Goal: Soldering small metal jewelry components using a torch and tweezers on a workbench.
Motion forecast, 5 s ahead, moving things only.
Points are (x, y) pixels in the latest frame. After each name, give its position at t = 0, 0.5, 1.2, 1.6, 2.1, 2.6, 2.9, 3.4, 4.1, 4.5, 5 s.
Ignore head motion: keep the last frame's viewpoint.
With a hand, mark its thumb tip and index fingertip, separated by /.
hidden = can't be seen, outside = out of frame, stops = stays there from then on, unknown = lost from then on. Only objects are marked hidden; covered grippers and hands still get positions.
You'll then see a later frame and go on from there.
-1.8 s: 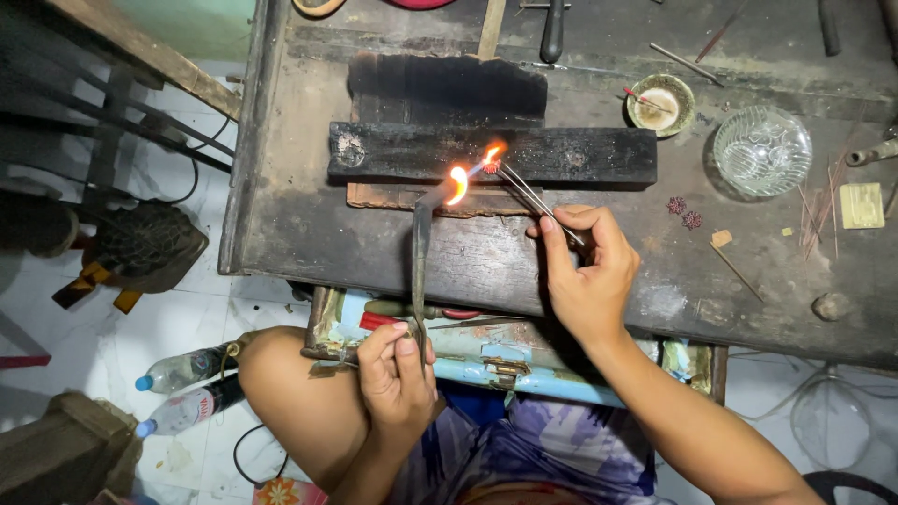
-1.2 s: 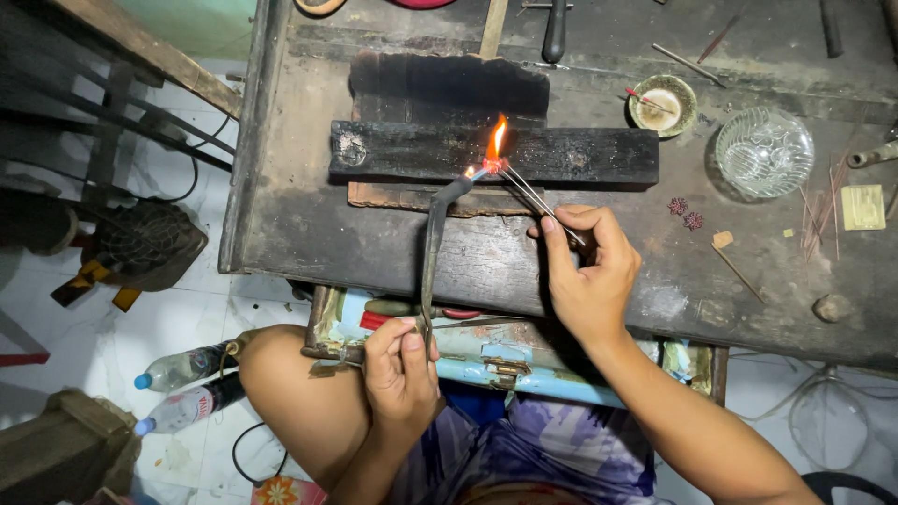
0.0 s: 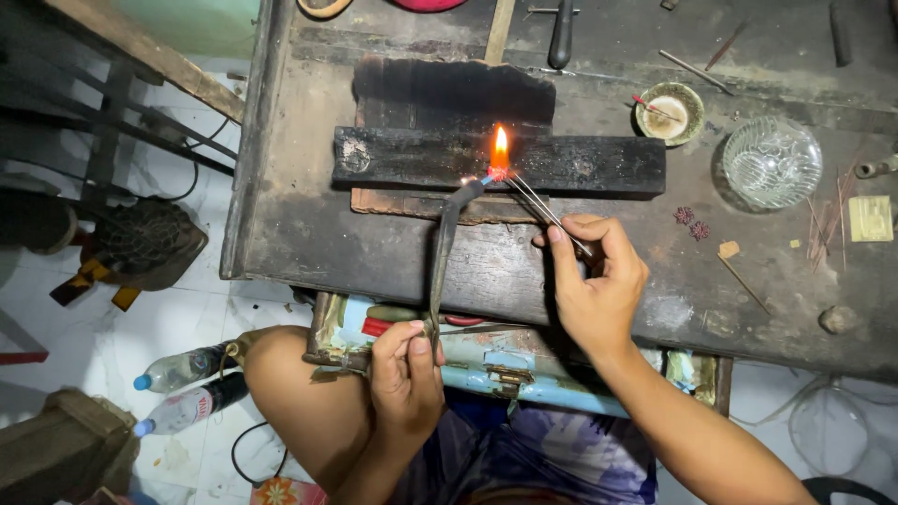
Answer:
metal gas torch with bent nozzle: (439, 274) (435, 271) (441, 267) (444, 269) (57, 310) (232, 65) (252, 88) hidden hidden hidden hidden
steel tweezers: (550, 216) (550, 213) (555, 215) (557, 225) (557, 235) (547, 227) (540, 226) (523, 239) (464, 175) (442, 160) (448, 149)
left hand: (420, 346)/(418, 326) (417, 345)/(414, 324) (420, 340)/(423, 321) (424, 340)/(427, 318) (90, 350)/(52, 326) (210, 111)/(221, 98) (244, 148)/(240, 138) (201, 252)/(226, 257) (427, 190)/(448, 176) (429, 156)/(443, 158) (424, 147)/(437, 143)
right hand: (557, 229)/(568, 238) (560, 228)/(568, 234) (564, 231)/(573, 239) (565, 242)/(577, 252) (557, 249)/(577, 271) (547, 243)/(568, 270) (538, 243)/(563, 272) (533, 271)/(553, 301) (493, 324)/(499, 320) (458, 405)/(469, 396) (461, 400)/(469, 394)

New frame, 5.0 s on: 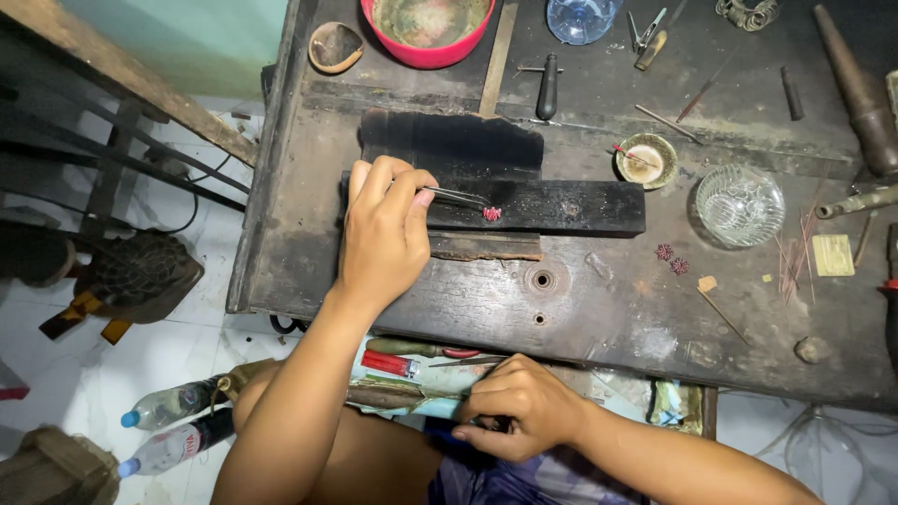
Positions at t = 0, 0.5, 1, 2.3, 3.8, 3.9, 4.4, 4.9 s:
steel tweezers: (442, 194) (443, 198) (440, 208) (538, 314) (528, 331) (529, 334) (521, 322) (514, 316)
small flower-shaped metal jewelry piece: (491, 213) (491, 213) (488, 214) (538, 263) (519, 282) (522, 285) (508, 267) (502, 245)
left hand: (420, 192)/(431, 188) (424, 195)/(434, 195) (418, 207)/(435, 214) (538, 343)/(529, 338) (536, 357)/(518, 354) (535, 360)/(519, 357) (528, 348)/(514, 346) (519, 335)/(506, 336)
right hand: (453, 431)/(461, 425) (452, 431)/(462, 426) (450, 436)/(462, 431) (466, 459)/(474, 449) (524, 377)/(527, 365) (526, 378)/(527, 365) (486, 427)/(488, 404) (468, 439)/(478, 418)

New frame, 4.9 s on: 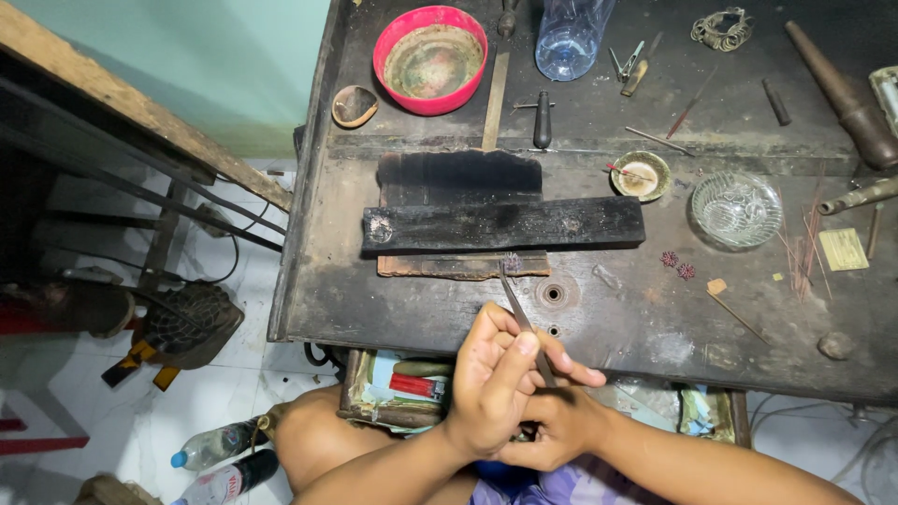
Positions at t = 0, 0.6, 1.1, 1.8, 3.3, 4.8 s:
steel tweezers: (523, 323) (467, 277) (449, 214) (450, 229) (471, 248) (473, 267)
small flower-shaped metal jewelry piece: (511, 262) (516, 250) (488, 233) (491, 236) (500, 237) (490, 238)
left hand: (529, 339)/(518, 342) (461, 284)/(471, 282) (436, 207)/(448, 211) (429, 229)/(443, 228) (453, 258)/(461, 251) (470, 275)/(471, 267)
right hand: (493, 448)/(501, 427) (482, 448)/(490, 434) (480, 447)/(488, 433) stops

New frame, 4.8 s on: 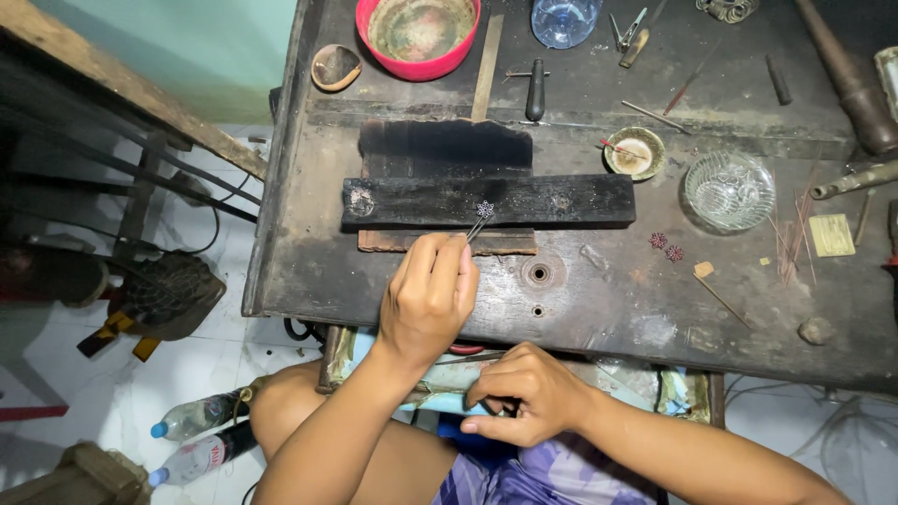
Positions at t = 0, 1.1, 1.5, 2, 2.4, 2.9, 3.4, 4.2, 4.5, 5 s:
steel tweezers: (466, 240) (451, 200) (437, 222) (446, 231) (445, 225) (438, 212) (435, 186) (437, 178) (440, 181) (418, 201)
left hand: (462, 249)/(464, 240) (431, 195)/(451, 195) (421, 229)/(427, 223) (430, 239)/(436, 233) (428, 235)/(437, 227) (415, 220)/(426, 214) (411, 183)/(428, 182) (418, 177)/(439, 177) (424, 178)/(443, 179) (401, 209)/(412, 200)

